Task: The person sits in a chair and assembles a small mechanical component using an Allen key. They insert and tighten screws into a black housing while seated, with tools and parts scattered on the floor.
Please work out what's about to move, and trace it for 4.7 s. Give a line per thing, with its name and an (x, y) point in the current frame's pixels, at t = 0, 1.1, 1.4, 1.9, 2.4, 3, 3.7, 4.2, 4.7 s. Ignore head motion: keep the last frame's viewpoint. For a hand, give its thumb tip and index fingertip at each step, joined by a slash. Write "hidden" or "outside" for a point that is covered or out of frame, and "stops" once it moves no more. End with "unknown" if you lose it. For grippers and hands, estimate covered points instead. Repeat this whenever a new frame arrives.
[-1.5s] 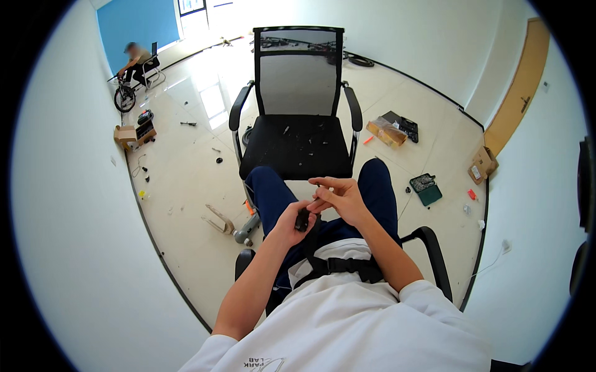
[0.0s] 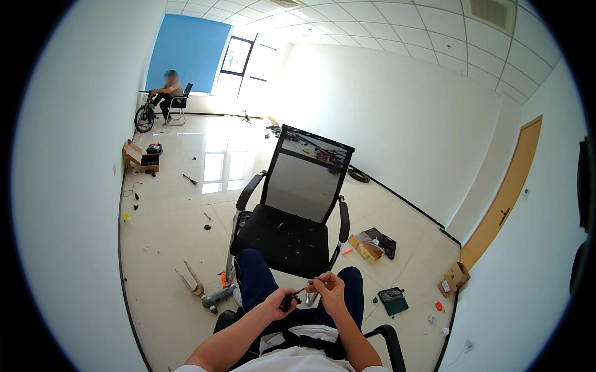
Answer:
thin black Allen key: (304, 289) (307, 282) (307, 282) (311, 283) (314, 282) (319, 284) stops
right hand: (314, 280)/(316, 281) (329, 275)/(322, 273) (329, 273)/(321, 270) (331, 271)/(320, 272) (334, 273)/(325, 268) (306, 287)/(305, 286) (301, 290)/(302, 288) stops

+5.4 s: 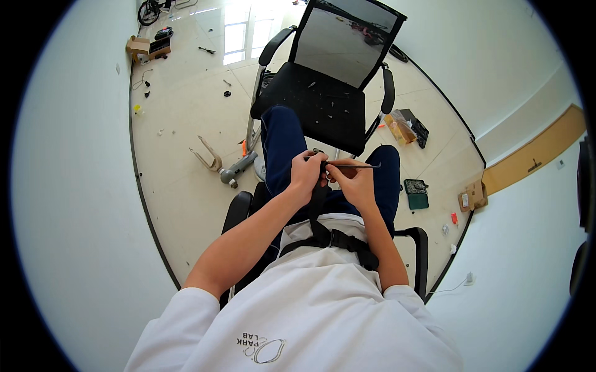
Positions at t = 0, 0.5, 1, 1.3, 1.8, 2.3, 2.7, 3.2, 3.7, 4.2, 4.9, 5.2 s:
black brake caliper housing: (321, 168) (320, 169) (299, 173) (300, 174) (314, 125) (320, 103) (324, 106) (325, 102) (319, 106) (319, 111) (318, 102) (316, 105)
thin black Allen key: (357, 166) (354, 174) (345, 164) (347, 160) (347, 113) (343, 98) (341, 104) (347, 103) (338, 98) (343, 100) (338, 97) (331, 86)
left hand: (324, 155)/(324, 159) (322, 157)/(322, 161) (303, 161)/(304, 163) (304, 166)/(303, 167) (318, 121)/(317, 124) (322, 98)/(323, 100) (324, 103)/(323, 106) (325, 100)/(325, 104) (320, 102)/(320, 103) (319, 103)/(321, 109) (318, 95)/(321, 97) (315, 98)/(319, 101)
right hand: (330, 168)/(328, 164) (328, 169)/(326, 166) (310, 165)/(309, 170) (313, 172)/(311, 175) (324, 129)/(324, 126) (324, 107)/(324, 110) (331, 113)/(330, 111) (336, 102)/(333, 106) (325, 111)/(325, 110) (324, 111)/(324, 108) (325, 103)/(326, 105) (324, 105)/(324, 102)

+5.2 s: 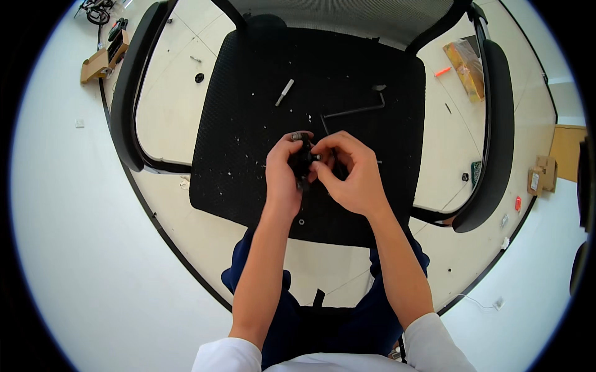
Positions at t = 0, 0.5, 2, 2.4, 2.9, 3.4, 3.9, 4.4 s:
black brake caliper housing: (302, 160) (287, 162) (287, 159) (289, 149) (297, 155) (295, 154) (303, 155) (305, 163)
black caliper lever arm: (310, 158) (295, 159) (316, 150) (309, 153) (310, 159) (308, 157) (313, 160) (315, 170)
short silver screw: (317, 157) (320, 157) (291, 218) stops
left hand: (296, 142)/(310, 135) (279, 145)/(295, 137) (280, 142)/(298, 135) (277, 142)/(292, 124) (283, 143)/(300, 128) (278, 141)/(297, 124) (299, 140)/(313, 128) (310, 153)/(312, 143)
right hand: (317, 164)/(319, 155) (321, 163)/(323, 155) (321, 157)/(319, 148) (314, 154)/(311, 157) (323, 155)/(319, 154) (319, 165)/(313, 157) (323, 165)/(318, 161) (319, 170)/(321, 168)

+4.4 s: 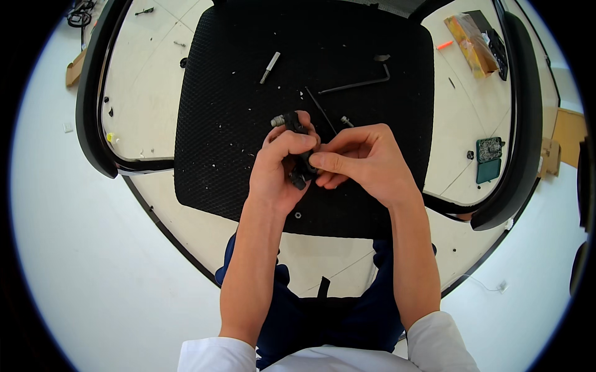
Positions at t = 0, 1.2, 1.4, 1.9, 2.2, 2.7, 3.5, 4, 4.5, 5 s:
black brake caliper housing: (298, 151) (292, 144) (293, 145) (292, 152) (285, 155) (287, 154) (282, 146) (286, 131) (292, 131) (299, 129)
black caliper lever arm: (310, 158) (304, 151) (304, 154) (298, 150) (289, 152) (296, 148) (299, 150) (309, 144) stops
left hand: (303, 138)/(306, 126) (287, 129)/(293, 128) (288, 130)/(295, 131) (290, 120)/(302, 131) (280, 119)/(289, 131) (284, 120)/(293, 124) (275, 126)/(295, 125) (275, 131)/(298, 108) (281, 135)/(302, 111) (285, 132)/(306, 116)
right hand: (315, 159)/(317, 155) (314, 154)/(321, 150) (313, 156)/(324, 153) (309, 150)/(316, 153) (315, 159)/(314, 154) (310, 168)/(309, 148) (302, 164)/(311, 152) (305, 163)/(319, 155) stops

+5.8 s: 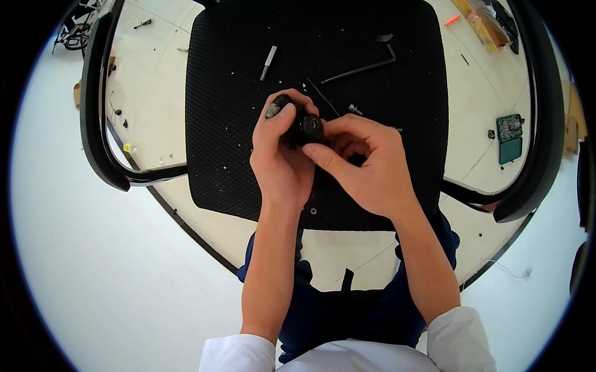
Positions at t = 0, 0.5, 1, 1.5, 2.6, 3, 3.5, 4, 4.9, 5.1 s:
black brake caliper housing: (293, 124) (298, 131) (324, 144) (296, 135) (308, 146) (310, 145) (315, 145) (320, 137) (322, 127) (306, 119)
black caliper lever arm: (314, 129) (312, 130) (327, 130) (354, 120) (326, 142) (326, 142) (331, 139) (332, 131) (333, 129) (352, 126)
left hand: (289, 111)/(299, 101) (286, 105)/(295, 103) (298, 99)/(325, 92) (289, 117)/(307, 108) (303, 114)/(329, 117) (305, 116)/(329, 116) (314, 119)/(329, 117) (320, 116)/(328, 103) (308, 106)/(320, 99) (293, 100)/(301, 90)
right hand: (309, 156)/(316, 141) (313, 148)/(315, 143) (331, 112)/(330, 114) (341, 132)/(335, 106) (335, 135)/(329, 125) (336, 131)/(329, 124) (339, 129)/(335, 124) (334, 120)/(338, 124) (330, 127)/(334, 115) (342, 122)/(347, 109)

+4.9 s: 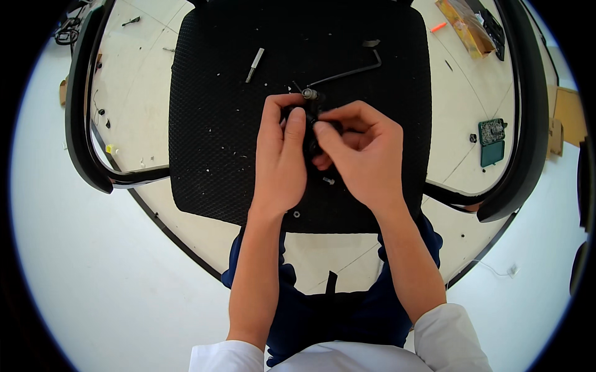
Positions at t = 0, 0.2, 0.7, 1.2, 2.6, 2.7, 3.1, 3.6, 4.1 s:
black brake caliper housing: (306, 130) (291, 122) (298, 122) (299, 126) (310, 130) (311, 128) (307, 124) stops
black caliper lever arm: (318, 132) (337, 129) (332, 125) (316, 128) (330, 137) (331, 138) (330, 129) (324, 129) (319, 131)
left hand: (293, 109)/(305, 102) (279, 103)/(287, 93) (296, 118)/(300, 91) (298, 116)/(307, 93) (329, 144)/(325, 101) (325, 138)/(328, 101) (316, 124)/(318, 98) (307, 126)/(317, 98) (300, 108)/(318, 102)
right hand: (316, 130)/(319, 118) (327, 125)/(332, 113) (327, 134)/(322, 116) (330, 132)/(322, 117) (347, 139)/(358, 139) (345, 137)/(357, 137) (352, 124)/(353, 117) (350, 123)/(340, 107) (344, 121)/(335, 107)

